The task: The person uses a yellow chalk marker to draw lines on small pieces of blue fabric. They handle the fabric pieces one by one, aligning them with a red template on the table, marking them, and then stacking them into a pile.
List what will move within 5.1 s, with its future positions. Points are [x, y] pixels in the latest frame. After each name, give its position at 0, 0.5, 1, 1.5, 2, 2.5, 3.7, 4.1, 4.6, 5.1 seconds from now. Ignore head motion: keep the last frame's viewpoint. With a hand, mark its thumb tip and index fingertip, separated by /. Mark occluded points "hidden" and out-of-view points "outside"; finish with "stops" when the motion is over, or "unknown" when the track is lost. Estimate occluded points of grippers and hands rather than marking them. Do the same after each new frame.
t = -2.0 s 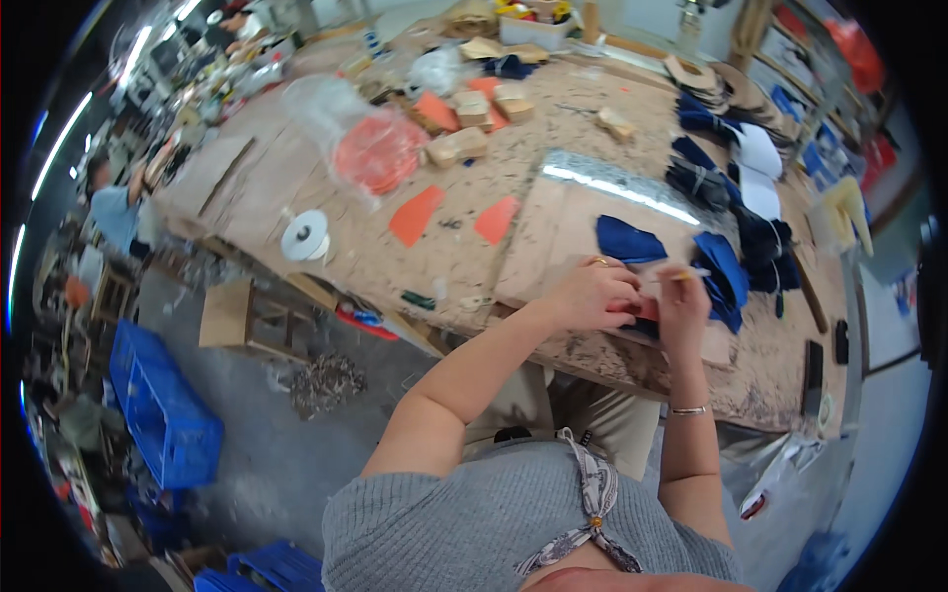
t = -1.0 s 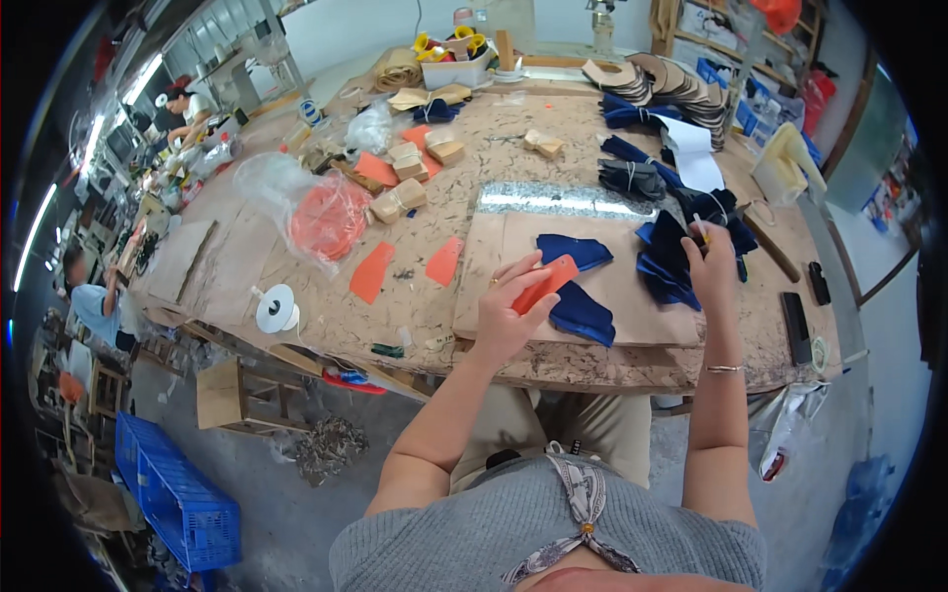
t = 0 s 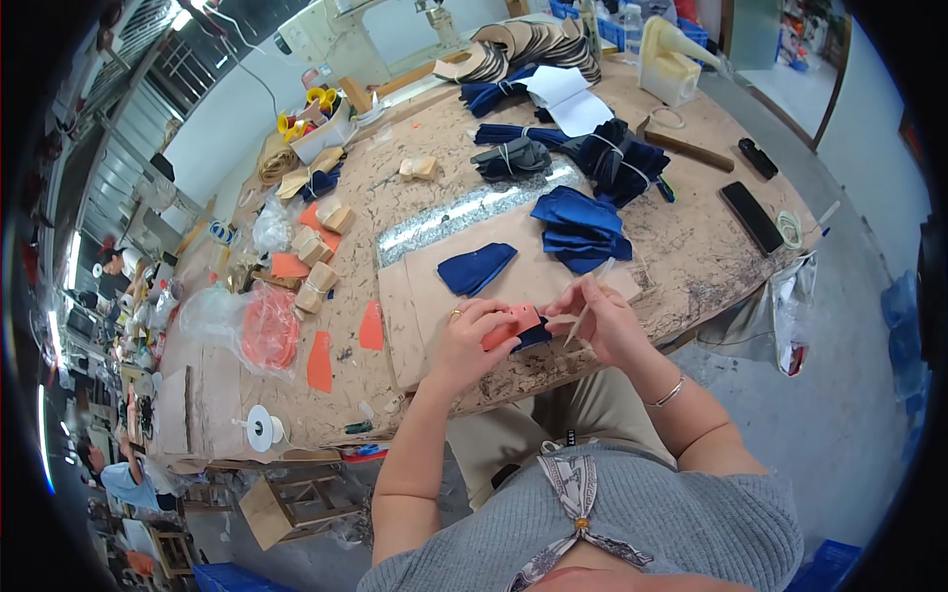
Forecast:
yellow chalk marker: [584, 312] [579, 280] [540, 279] [531, 281] [516, 310] [508, 302] [565, 304] [576, 303] stops
red template: [511, 326] [517, 326] [521, 323] [523, 325] [499, 313] [475, 301] [515, 308] stops
blue fabric piece: [532, 334] [535, 335] [535, 338] [535, 339] [518, 334] [500, 329] hidden hidden hidden hidden
left hand: [514, 342]/[512, 319] [515, 346]/[515, 327] [515, 343]/[516, 329] [519, 342]/[518, 329] [517, 341]/[516, 329] [478, 315]/[468, 300] [484, 412]/[498, 376] outside [399, 580]/[475, 578] [374, 524]/[471, 566]
right hand: [587, 275]/[567, 298] [566, 265]/[553, 285] [520, 291]/[526, 279] [516, 297]/[521, 286] [506, 312]/[503, 303] [513, 319]/[507, 291] [571, 303]/[563, 292] [570, 298]/[567, 288] stops

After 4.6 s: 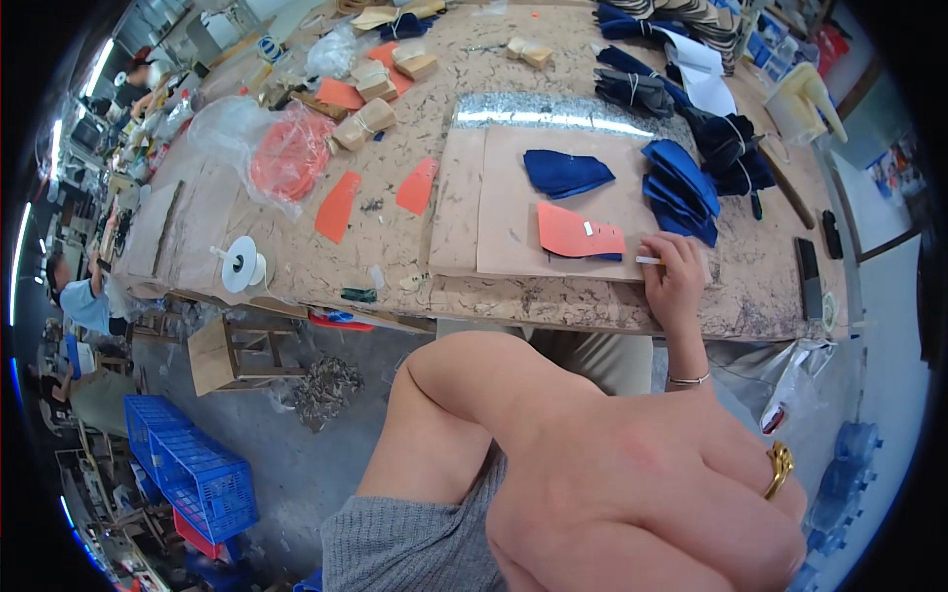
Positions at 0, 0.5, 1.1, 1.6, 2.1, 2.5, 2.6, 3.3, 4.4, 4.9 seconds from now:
yellow chalk marker: [650, 260] [649, 260] [650, 261] [648, 261] [648, 261] [647, 261] [648, 261] [619, 286] [596, 298] [674, 274]
red template: [578, 232] [578, 232] [578, 232] [578, 232] [578, 232] [578, 232] [578, 232] [580, 234] [556, 251] [564, 247]
blue fabric piece: [587, 256] [587, 256] [587, 256] [587, 256] [587, 256] [587, 256] [587, 256] [583, 251] [574, 229] hidden
left hand: outside/[651, 591] [705, 563]/[640, 574] [749, 554]/outside outside/[695, 564] outside/[672, 542] outside/[680, 547] [648, 588]/[677, 543] [579, 260]/[583, 229] [557, 269]/[567, 238] [568, 267]/[568, 239]
right hand: [646, 252]/[649, 242] [641, 251]/[645, 242] [644, 250]/[648, 240] [644, 254]/[646, 241] [643, 253]/[646, 242] [642, 252]/[645, 242] [643, 253]/[646, 242] [621, 278]/[623, 262] [595, 285]/[600, 270] [652, 248]/[648, 240]

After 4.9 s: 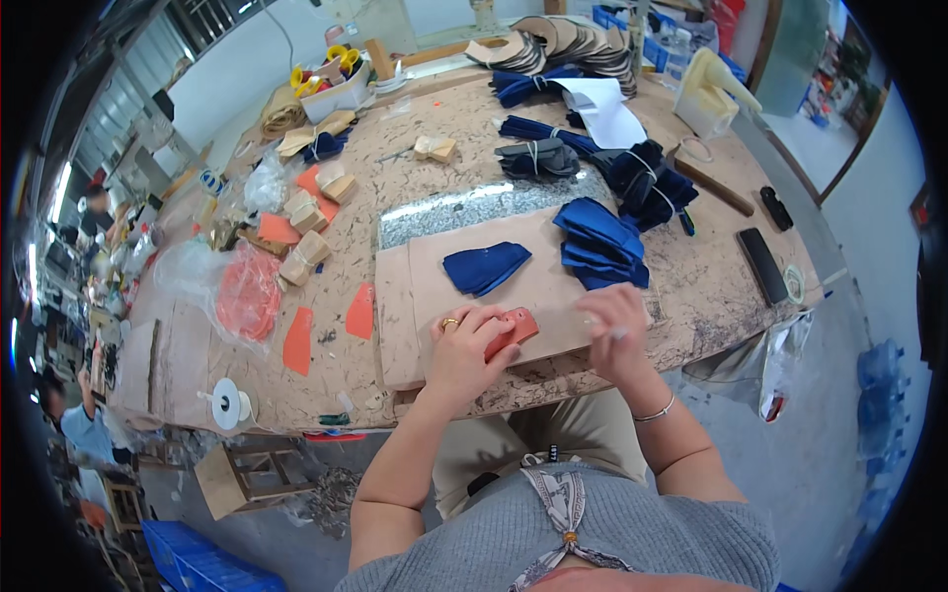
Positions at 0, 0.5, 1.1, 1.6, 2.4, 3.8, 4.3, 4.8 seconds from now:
yellow chalk marker: [610, 333] [541, 284] [530, 295] [529, 321] [516, 311] [540, 314] [549, 327] [551, 340]
red template: [510, 330] [516, 330] [516, 329] [489, 324] [443, 315] [465, 266] [475, 338] [495, 307]
blue fabric piece: [484, 268] [484, 268] [484, 268] [484, 268] [484, 268] [500, 280] [504, 371] [516, 370]
left hand: [514, 351]/[508, 326] [517, 348]/[510, 329] [519, 347]/[516, 329] [517, 348]/[515, 330] [461, 325]/[433, 294] [473, 276]/[461, 246] [482, 349]/[473, 319] [503, 317]/[492, 295]
right hand: [581, 316]/[579, 308] [528, 298]/[534, 290] [517, 305]/[520, 303] [515, 320]/[515, 318] [517, 331]/[514, 307] [537, 325]/[532, 312] [554, 332]/[552, 311] [536, 356]/[542, 326]

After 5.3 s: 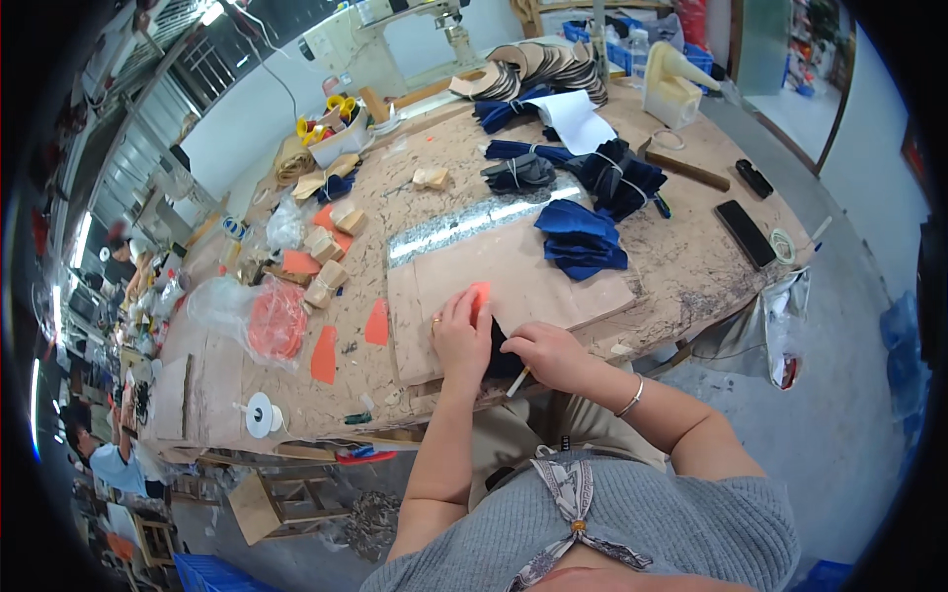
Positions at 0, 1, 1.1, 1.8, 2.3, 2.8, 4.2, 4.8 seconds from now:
yellow chalk marker: [520, 380] [546, 298] [536, 297] [569, 301] [614, 295] [537, 300] [558, 272] [601, 214]
red template: [477, 300] [460, 327] [497, 343] [501, 336] [527, 330] [529, 335] [532, 328] [459, 326]
blue fabric piece: hidden hidden hidden [529, 323] hidden hidden hidden [575, 234]
blue fabric piece: [502, 355] [505, 296] [495, 291] [494, 281] stops
left hand: [489, 307]/[475, 290] [468, 335]/[458, 312] [502, 350]/[493, 323] [512, 354]/[504, 328] [536, 349]/[529, 326] [536, 348]/[531, 326] [536, 346]/[529, 324] [469, 335]/[455, 319]
right hand: [523, 360]/[508, 350] [533, 311]/[526, 285] [527, 304]/[521, 281] [552, 291]/[550, 280] [572, 288]/[567, 290] [531, 312]/[534, 306] [548, 288]/[539, 284] [582, 230]/[585, 219]

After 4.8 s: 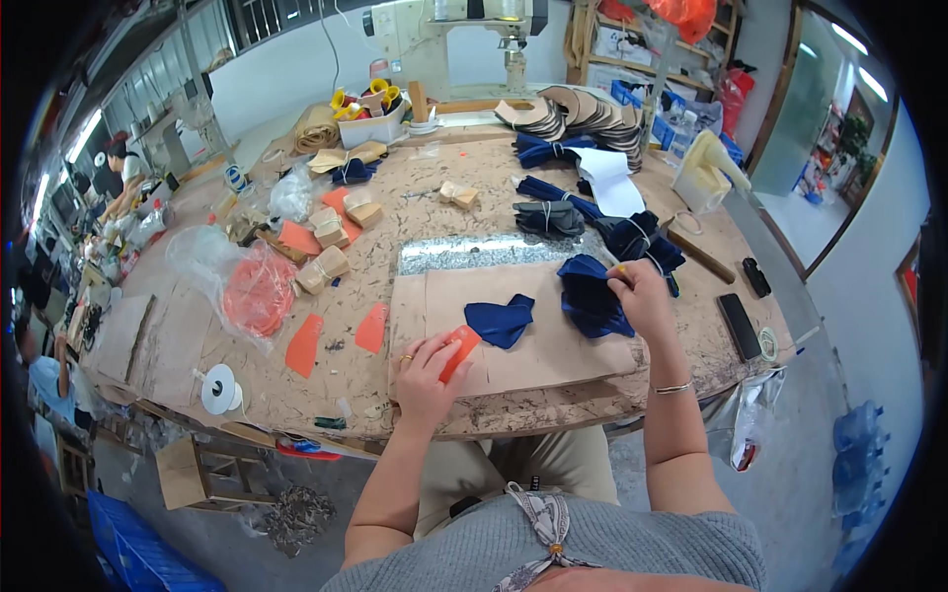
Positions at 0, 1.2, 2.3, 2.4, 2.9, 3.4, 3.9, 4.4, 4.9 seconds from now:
yellow chalk marker: [622, 280] [562, 377] [552, 337] [546, 338] [541, 347] [545, 334] [605, 317] [572, 371] [595, 373]
red template: [458, 352] [520, 366] [529, 365] [525, 368] [480, 351] [433, 333] [508, 311] [501, 358] [511, 362]
blue fabric piece: [486, 318] hidden hidden hidden hidden [497, 364] [592, 274] hidden hidden
blue fabric piece: [510, 321] [510, 321] [510, 321] [510, 321] [510, 321] [510, 321] [526, 315] [527, 354] hidden
left hand: [465, 364]/[455, 344] [519, 381]/[524, 359] [519, 382]/[528, 364] [520, 383]/[527, 365] [521, 384]/[526, 365] [442, 338]/[436, 322] [507, 322]/[502, 304] [506, 374]/[511, 350] [511, 375]/[516, 356]
right hand: [600, 289]/[606, 280] [575, 374]/[574, 364] [533, 348]/[534, 341] [529, 348]/[530, 341] [525, 349]/[524, 344] [516, 372]/[513, 354] [581, 308]/[588, 299] [554, 369]/[555, 358] [571, 355]/[574, 347]

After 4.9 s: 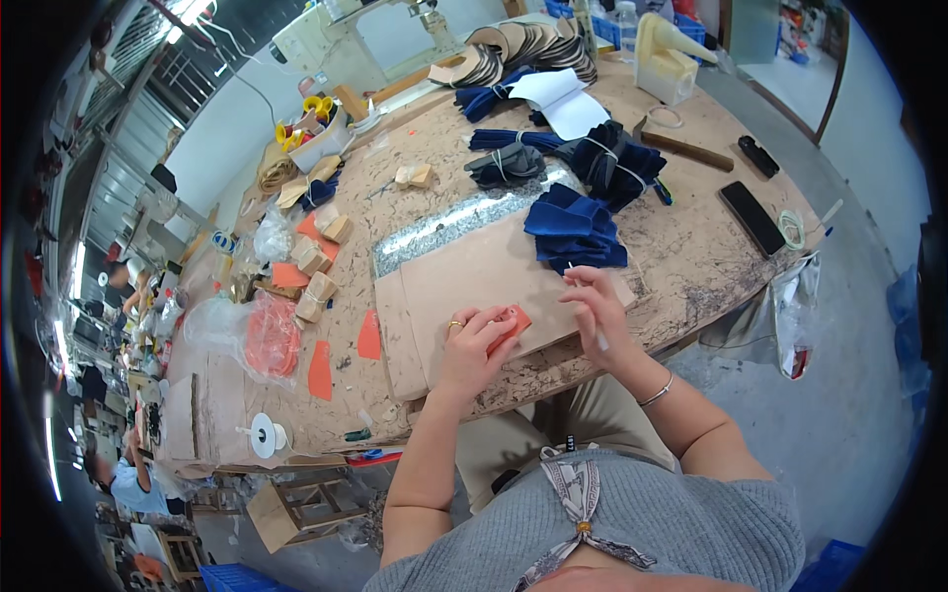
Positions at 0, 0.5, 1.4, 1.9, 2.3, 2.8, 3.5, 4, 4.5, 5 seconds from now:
yellow chalk marker: [592, 320] [523, 290] [514, 298] [508, 302] [624, 259] [647, 262] [645, 263] [659, 262] hidden hidden
red template: [507, 329] [516, 326] hidden hidden [434, 303] [428, 316] stops
pile of blue fabric pieces: [573, 229] [573, 229] [573, 229] [573, 229] [573, 229] [573, 229] [567, 251] [571, 262] [566, 257] [516, 243]
left hand: [511, 342]/[510, 322] [511, 342]/[513, 323] [511, 344]/[511, 333] [509, 342]/[507, 333] [452, 314]/[440, 293] [493, 330]/[490, 302] [575, 264]/[566, 214] [584, 271]/[553, 232] [584, 256]/[541, 223] [531, 288]/[502, 235]
right hand: [561, 307]/[561, 297] [516, 304]/[516, 298] [505, 313]/[505, 309] [502, 318]/[502, 316] [598, 264]/[599, 260] [629, 264]/[631, 261] [629, 267]/[630, 263] [643, 267]/[642, 256] [584, 269]/[608, 226] [524, 280]/[520, 229]

